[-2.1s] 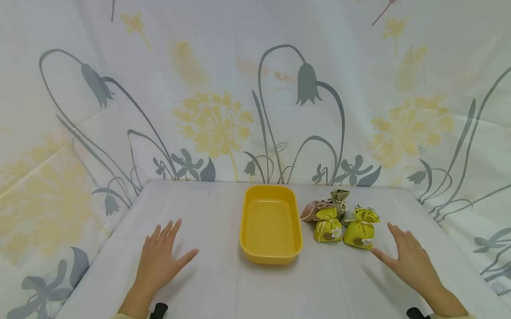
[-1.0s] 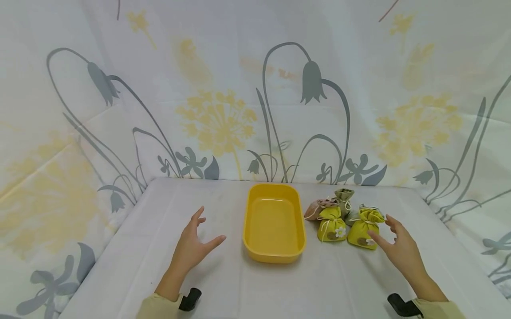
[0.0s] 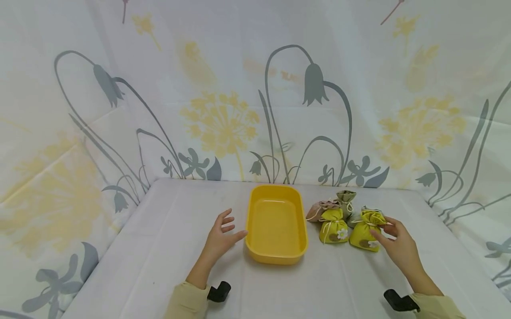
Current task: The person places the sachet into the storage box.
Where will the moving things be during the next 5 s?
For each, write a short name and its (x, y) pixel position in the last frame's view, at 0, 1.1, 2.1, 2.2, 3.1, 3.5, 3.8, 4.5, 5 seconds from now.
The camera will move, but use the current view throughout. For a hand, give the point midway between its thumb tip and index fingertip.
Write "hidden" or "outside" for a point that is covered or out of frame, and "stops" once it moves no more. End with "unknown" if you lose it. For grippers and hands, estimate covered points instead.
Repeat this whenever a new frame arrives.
yellow-green drawstring sachet: (366, 231) (367, 234) (363, 238) (361, 238) (338, 227) (329, 225) (320, 222) (300, 220) (291, 214)
left hand: (241, 219) (252, 225) stops
right hand: (378, 223) (381, 221) (379, 226) (378, 225) (356, 213) (344, 211) (336, 209) (315, 205) (304, 200)

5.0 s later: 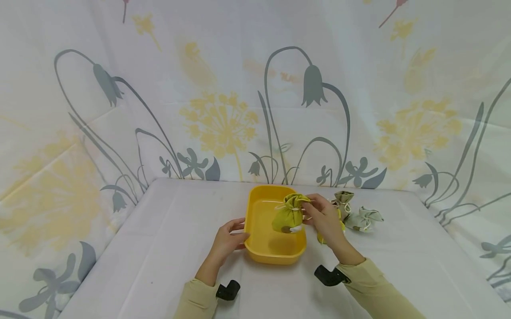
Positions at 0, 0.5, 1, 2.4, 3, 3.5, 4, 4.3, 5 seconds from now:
yellow-green drawstring sachet: (289, 214) (284, 207) (280, 199) (264, 197) stops
right hand: (302, 200) (296, 193) (291, 186) (272, 185) (281, 186) (285, 190) (290, 201) (298, 207) (323, 216)

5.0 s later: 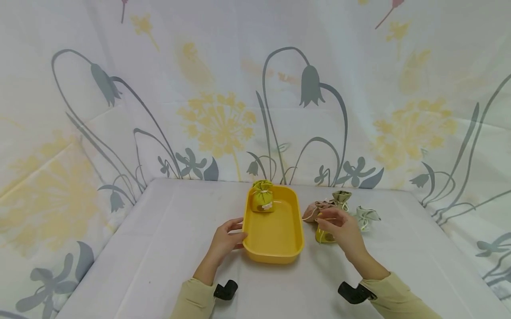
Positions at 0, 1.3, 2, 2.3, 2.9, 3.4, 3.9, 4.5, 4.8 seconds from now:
right hand: (320, 216) (366, 223) (377, 222) (378, 221) (369, 214) (369, 212) (373, 215) (376, 218) (375, 221)

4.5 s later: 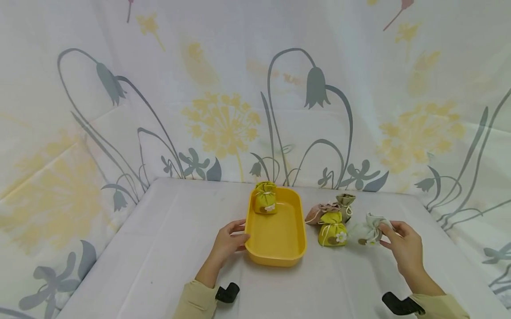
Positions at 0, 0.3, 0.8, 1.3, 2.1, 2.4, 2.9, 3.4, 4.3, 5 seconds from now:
pale blue drawstring sachet: (366, 230) (368, 233) (358, 236) (337, 230) (305, 215) (294, 213) (276, 209) (265, 208) (264, 212) (265, 212)
right hand: (381, 222) (380, 225) (373, 226) (352, 218) (317, 205) (306, 202) (288, 197) (274, 197) (275, 201) (288, 214)

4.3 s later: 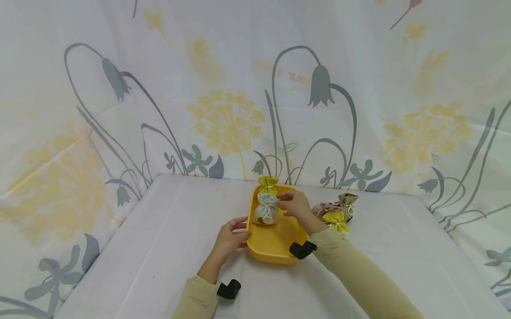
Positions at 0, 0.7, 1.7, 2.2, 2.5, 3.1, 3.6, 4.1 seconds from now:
yellow-green drawstring sachet: (337, 222) (337, 222) (337, 222) (337, 222) (337, 222) (333, 229) (332, 230) (334, 234)
right hand: (277, 200) (290, 212) (330, 226) (343, 221) (344, 219) (338, 215) (335, 218) (340, 221)

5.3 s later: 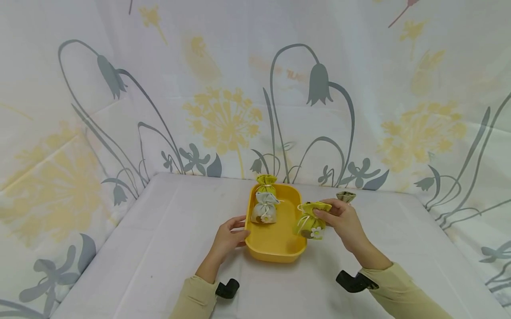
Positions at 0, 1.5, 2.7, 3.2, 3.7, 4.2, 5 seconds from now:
yellow-green drawstring sachet: (311, 222) (262, 225) stops
right hand: (317, 208) (264, 214) (294, 219) (317, 222) (334, 216) (339, 209) (328, 205)

